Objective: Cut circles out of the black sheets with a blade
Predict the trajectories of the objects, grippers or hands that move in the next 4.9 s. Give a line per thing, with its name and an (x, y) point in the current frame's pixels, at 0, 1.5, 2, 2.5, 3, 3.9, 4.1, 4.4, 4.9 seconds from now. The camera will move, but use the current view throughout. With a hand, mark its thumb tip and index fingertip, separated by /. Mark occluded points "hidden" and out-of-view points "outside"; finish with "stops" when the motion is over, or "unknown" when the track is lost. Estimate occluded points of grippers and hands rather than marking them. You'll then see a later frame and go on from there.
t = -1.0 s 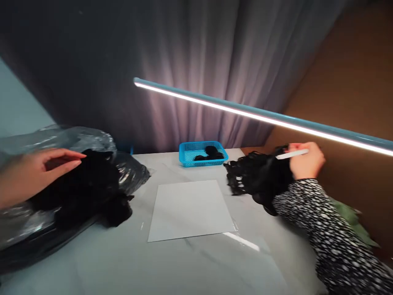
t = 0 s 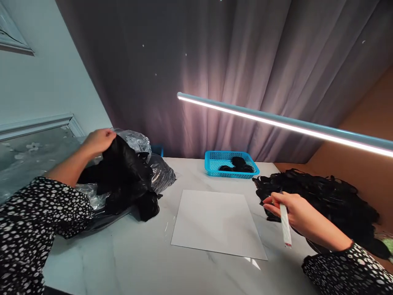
white craft knife: (285, 223) (332, 279) (309, 278) outside outside outside (344, 241) (266, 203) (271, 210)
black sheet of mesh circles: hidden (256, 227) (256, 227) (264, 234) (271, 234) (252, 218) (225, 227) (212, 213) (223, 200)
thin black ring: hidden (189, 189) (189, 187) (189, 189) hidden hidden hidden hidden (229, 191)
right hand: (263, 206)/(274, 212) (307, 244)/(302, 234) (302, 248)/(298, 241) (322, 254)/(313, 254) (354, 261)/(337, 243) outside/(354, 234) (306, 209)/(298, 218) (256, 190)/(257, 201) (255, 195)/(240, 191)

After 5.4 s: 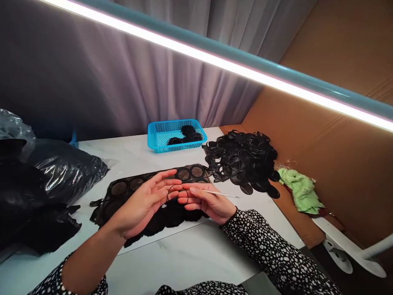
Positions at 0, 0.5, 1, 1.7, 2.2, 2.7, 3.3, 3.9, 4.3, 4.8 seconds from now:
white craft knife: (218, 193) (218, 193) (221, 193) (284, 200) (314, 161) (299, 181) (229, 199) (224, 198) (234, 193) (216, 178)
thin black ring: (178, 195) (182, 197) (183, 198) (259, 188) (301, 156) hidden hidden hidden hidden hidden
left hand: (171, 187)/(176, 173) (168, 196)/(176, 171) (169, 194)/(177, 171) (176, 191)/(177, 177) (169, 194)/(177, 185) (176, 195)/(177, 178) (201, 231)/(208, 210) (199, 234)/(208, 214) (197, 233)/(205, 215) (197, 210)/(200, 191)
right hand: (190, 189)/(180, 187) (191, 190)/(183, 186) (193, 191)/(184, 188) (261, 179)/(255, 173) (306, 151)/(302, 148) (287, 167)/(281, 165) (209, 203)/(213, 204) (207, 206)/(212, 210) (226, 185)/(224, 188) (202, 186)/(206, 190)

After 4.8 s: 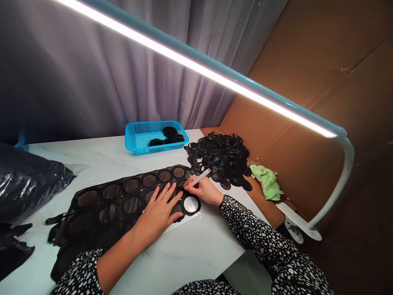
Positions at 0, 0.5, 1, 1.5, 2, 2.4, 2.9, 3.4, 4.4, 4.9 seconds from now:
white craft knife: (199, 178) (197, 179) (213, 155) (190, 164) (186, 178) (177, 181) (212, 154) (180, 170) (198, 158) (185, 188)
left hand: (182, 211)/(183, 192) (181, 212)/(184, 195) (180, 210)/(182, 191) (177, 200)/(177, 183) (176, 199)/(177, 182) (173, 194)/(177, 177) (178, 198)/(178, 182) (167, 218)/(166, 199) (166, 222)/(164, 202) (165, 224)/(169, 205)
right hand: (185, 186)/(189, 190) (183, 190)/(187, 192) (202, 154)/(203, 159) (178, 173)/(181, 174) (176, 177)/(178, 178) (175, 175)/(173, 174) (203, 153)/(204, 158) (166, 179)/(172, 180) (188, 158)/(188, 161) (170, 198)/(178, 199)

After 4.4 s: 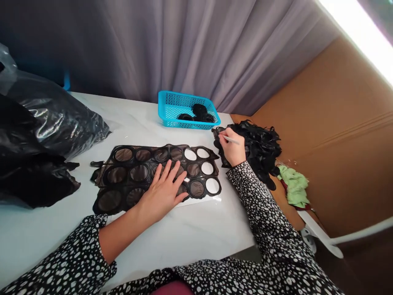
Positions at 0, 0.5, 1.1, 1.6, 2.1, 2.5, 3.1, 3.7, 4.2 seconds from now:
white craft knife: (230, 139) (211, 165) (208, 167) (208, 165) (235, 150) (221, 188) (215, 195) (205, 188) (199, 192)
left hand: (185, 192)/(186, 173) (185, 194)/(191, 178) (184, 193)/(190, 178) (184, 193)/(190, 178) (184, 192)/(191, 178) (187, 212)/(195, 195) (185, 215)/(195, 197) (168, 223)/(178, 201) (167, 222)/(177, 203)
right hand: (218, 137)/(218, 140) (195, 172)/(203, 174) (192, 171)/(199, 175) (192, 171)/(199, 173) (220, 150)/(221, 155) (204, 184)/(207, 189) (195, 196)/(200, 201) (189, 186)/(191, 190) (180, 199)/(189, 202)

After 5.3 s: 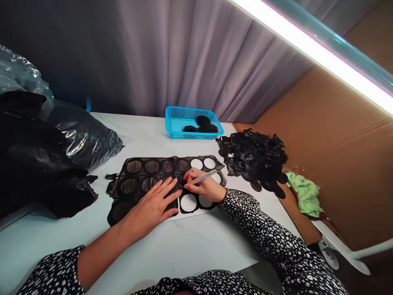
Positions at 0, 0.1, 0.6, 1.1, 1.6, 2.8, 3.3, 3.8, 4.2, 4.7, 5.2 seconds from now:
white craft knife: (202, 178) (202, 178) (200, 192) (196, 166) (196, 162) (196, 149) (179, 163) (177, 165) (205, 143) (181, 184) (177, 203)
right hand: (185, 186)/(192, 189) (184, 186)/(191, 189) (195, 177)/(193, 180) (183, 168)/(185, 169) (180, 168)/(188, 170) (184, 152)/(186, 155) (163, 172)/(170, 174) (161, 176)/(165, 177) (188, 149)/(190, 152) (164, 193)/(172, 195) (171, 183)/(170, 187)

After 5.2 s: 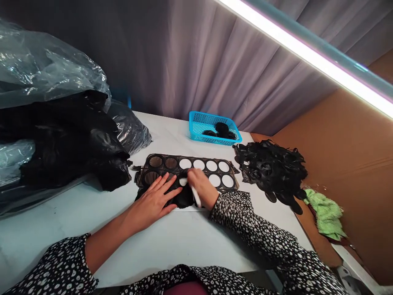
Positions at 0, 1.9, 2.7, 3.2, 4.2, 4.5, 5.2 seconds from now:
white craft knife: (195, 194) (295, 175) (183, 196) (200, 163) (176, 204) (200, 147) (181, 159)
left hand: (177, 205)/(183, 189) (160, 229)/(165, 207) (157, 232)/(165, 213) (158, 230)/(163, 212) (160, 210)/(165, 190) (165, 199)/(165, 187) (166, 186)/(167, 172)
right hand: (191, 176)/(190, 179) (267, 166)/(268, 169) (165, 209)/(171, 210) (192, 163)/(191, 164) (169, 186)/(169, 188) (191, 148)/(193, 151) (168, 167)/(173, 169)

